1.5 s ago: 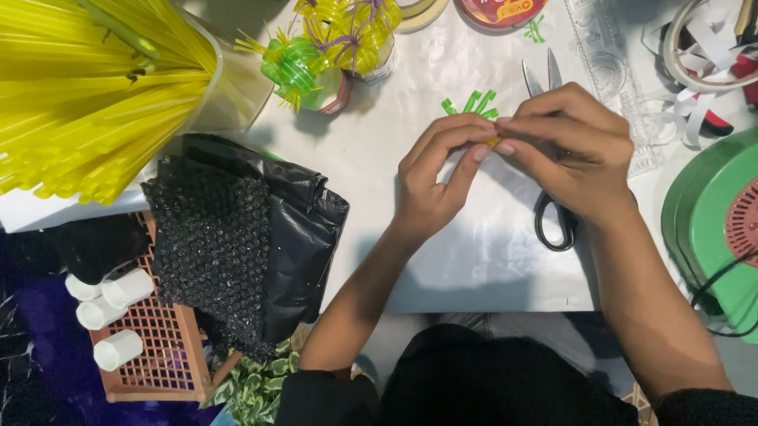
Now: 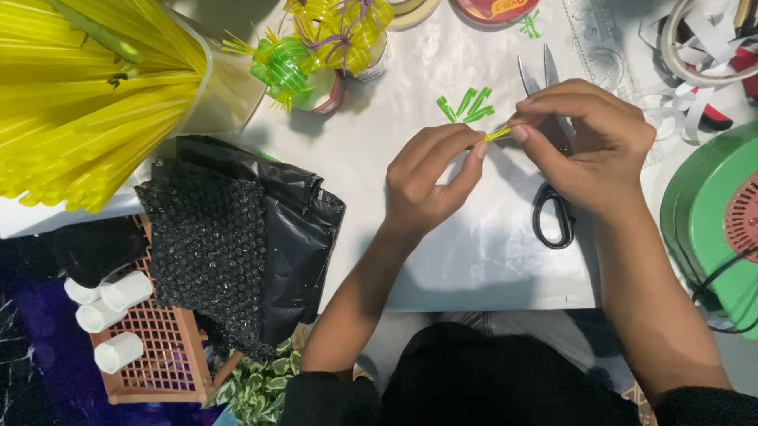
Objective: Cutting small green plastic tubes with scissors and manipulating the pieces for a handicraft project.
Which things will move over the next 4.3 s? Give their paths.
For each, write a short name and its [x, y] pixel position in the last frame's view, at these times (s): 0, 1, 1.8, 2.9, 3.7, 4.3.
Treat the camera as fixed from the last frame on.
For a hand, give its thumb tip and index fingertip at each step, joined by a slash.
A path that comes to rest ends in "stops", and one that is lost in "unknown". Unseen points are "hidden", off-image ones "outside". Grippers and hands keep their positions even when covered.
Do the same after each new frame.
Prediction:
short yellow fringed straw piece: [496, 135] [480, 123] [454, 130] stops
short green slit straw piece: [478, 115] [478, 115] [504, 124] hidden hidden [480, 149]
left hand: [478, 141]/[479, 136] [454, 133]/[460, 123] [448, 142]/[457, 120] [491, 148]/[489, 141] [489, 149]/[487, 148] [464, 148]/[472, 148]
right hand: [513, 121]/[522, 108] [514, 113]/[517, 106] [513, 122]/[518, 118] [497, 137]/[499, 131] [495, 140]/[496, 141] [490, 148]/[481, 136]

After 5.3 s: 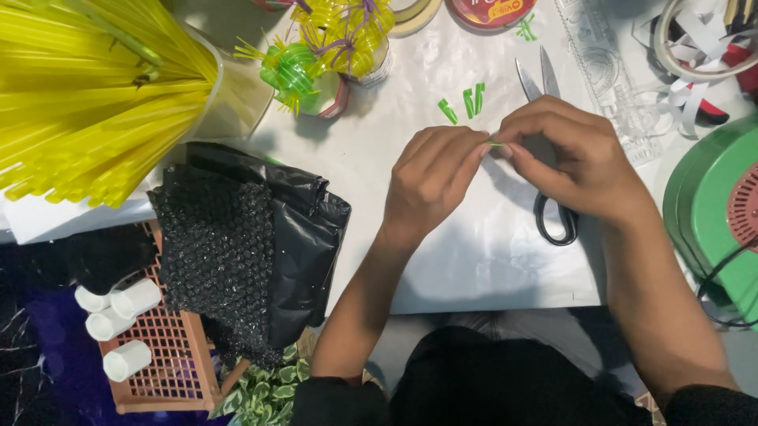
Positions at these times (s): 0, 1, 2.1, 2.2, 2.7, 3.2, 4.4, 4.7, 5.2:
short green slit straw piece: [495, 144] [522, 172] [539, 194] [541, 197] [541, 204] [547, 211] [544, 206] [544, 194] [552, 197]
clear plastic ruler: [598, 65] [558, 182] [538, 178] [537, 178] [538, 179] [558, 235] [540, 182] stops
left hand: [484, 143]/[485, 139] [511, 169]/[509, 181] [532, 197]/[533, 197] [533, 200]/[534, 201] [536, 208]/[533, 207] [533, 212]/[538, 210] [529, 206]/[525, 217] [526, 199]/[514, 214] [529, 202]/[532, 214]
right hand: [505, 147]/[500, 137] [554, 195]/[563, 113] [552, 187]/[537, 186] [551, 185]/[540, 192] [551, 186]/[544, 203] [554, 187]/[547, 215] [571, 198]/[549, 208] [556, 191]/[566, 190] [551, 199]/[552, 207]

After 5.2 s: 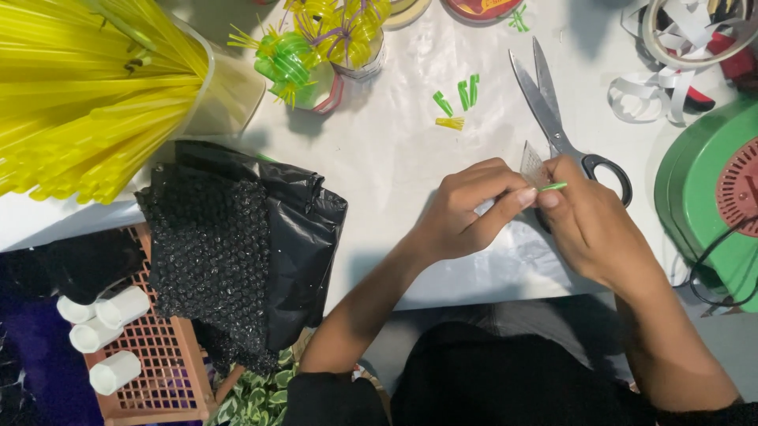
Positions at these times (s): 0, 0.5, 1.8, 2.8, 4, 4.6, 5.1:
short green slit straw piece: [551, 187] [535, 192] [550, 212] [529, 183] [540, 198] [538, 208] [543, 198]
clear plastic ruler: [535, 172] [531, 171] [556, 250] [531, 161] [565, 190] [548, 238] [559, 244]
left hand: [529, 193]/[530, 205] [527, 197]/[534, 196] [520, 209]/[536, 210] [518, 186]/[524, 186] [520, 196]/[517, 210] [523, 200]/[530, 205] [517, 196]/[522, 204]
right hand: [548, 189]/[547, 199] [545, 181]/[556, 207] [542, 210]/[558, 245] [539, 173]/[547, 200] [544, 198]/[564, 199] [537, 181]/[533, 222] [574, 179]/[550, 231]

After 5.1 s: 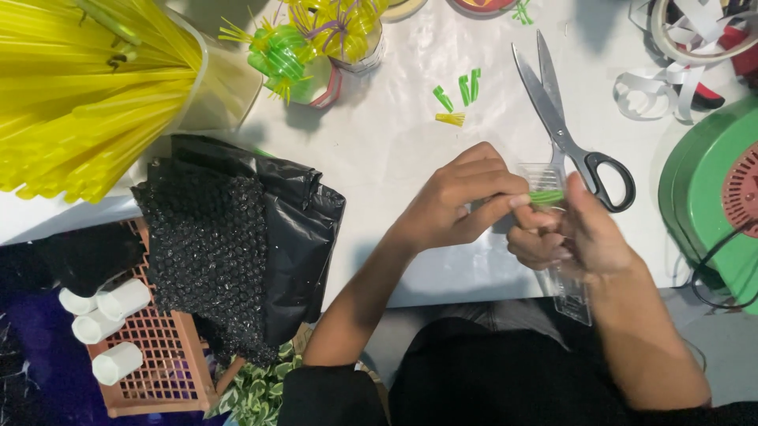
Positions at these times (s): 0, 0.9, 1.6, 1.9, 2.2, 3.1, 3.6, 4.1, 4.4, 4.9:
short green slit straw piece: [545, 196] [540, 204] [538, 206] [537, 206] [535, 202] [529, 192] [536, 187] [529, 195] stops
clear plastic ruler: [560, 243] [552, 248] [525, 167] [552, 236] [550, 241] [576, 226] [524, 166] [567, 239] [525, 173] [543, 224]
right hand: [577, 177]/[551, 229] [544, 176]/[533, 235] [537, 178]/[547, 212] [537, 182]/[529, 224] [550, 183]/[549, 226] [606, 169]/[568, 213] [523, 185]/[538, 209] [589, 166]/[541, 231] [547, 196]/[539, 214] [534, 183]/[534, 216]

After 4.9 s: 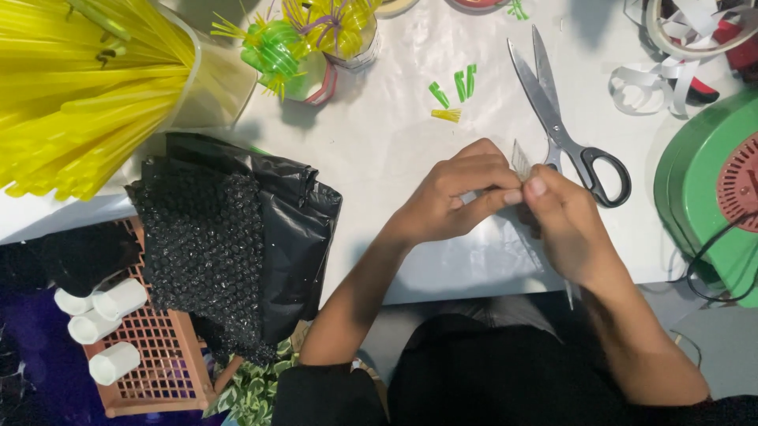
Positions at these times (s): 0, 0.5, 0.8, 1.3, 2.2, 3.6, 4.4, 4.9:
short green slit straw piece: [533, 193] [530, 190] [541, 191] [543, 204] [552, 188] [518, 170] [521, 161] [522, 155]
clear plastic ruler: [541, 221] [569, 233] [523, 168] [550, 238] [539, 158] [602, 253] [548, 218] [627, 157]
left hand: [521, 195]/[525, 203] [512, 198]/[522, 193] [515, 200]/[521, 200] [522, 201]/[534, 204] [523, 197]/[531, 200] [504, 177]/[509, 181] [516, 197]/[522, 199] [505, 169]/[513, 165]
right hand: [533, 180]/[532, 214] [601, 166]/[558, 229] [535, 190]/[543, 208] [565, 183]/[538, 224] [535, 181]/[551, 196] [645, 161]/[611, 207] [533, 182]/[548, 213] [635, 121]/[614, 135]

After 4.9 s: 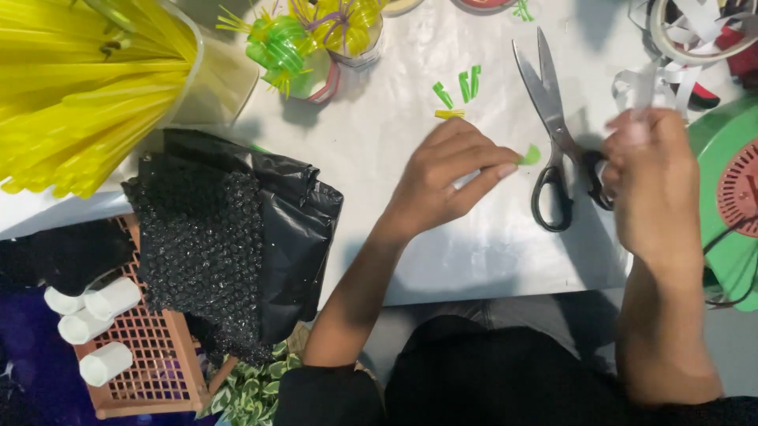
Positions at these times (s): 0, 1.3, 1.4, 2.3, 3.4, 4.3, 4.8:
short green slit straw piece: [529, 156] [509, 158] [508, 159] [426, 100] [494, 135] [492, 120] [478, 130]
clear plastic ruler: [634, 160] [580, 143] stops
left hand: [512, 170]/[520, 167] [504, 182]/[508, 169] [504, 184]/[508, 170] [418, 121]/[431, 119] [483, 144]/[482, 136] [432, 105]/[436, 84] [441, 99]/[454, 82]
right hand: [642, 124]/[620, 137] [535, 165]/[547, 155] [522, 188]/[533, 178] [509, 120]/[534, 151] [481, 143]/[504, 125] [494, 111]/[491, 107] [494, 125]/[483, 121]

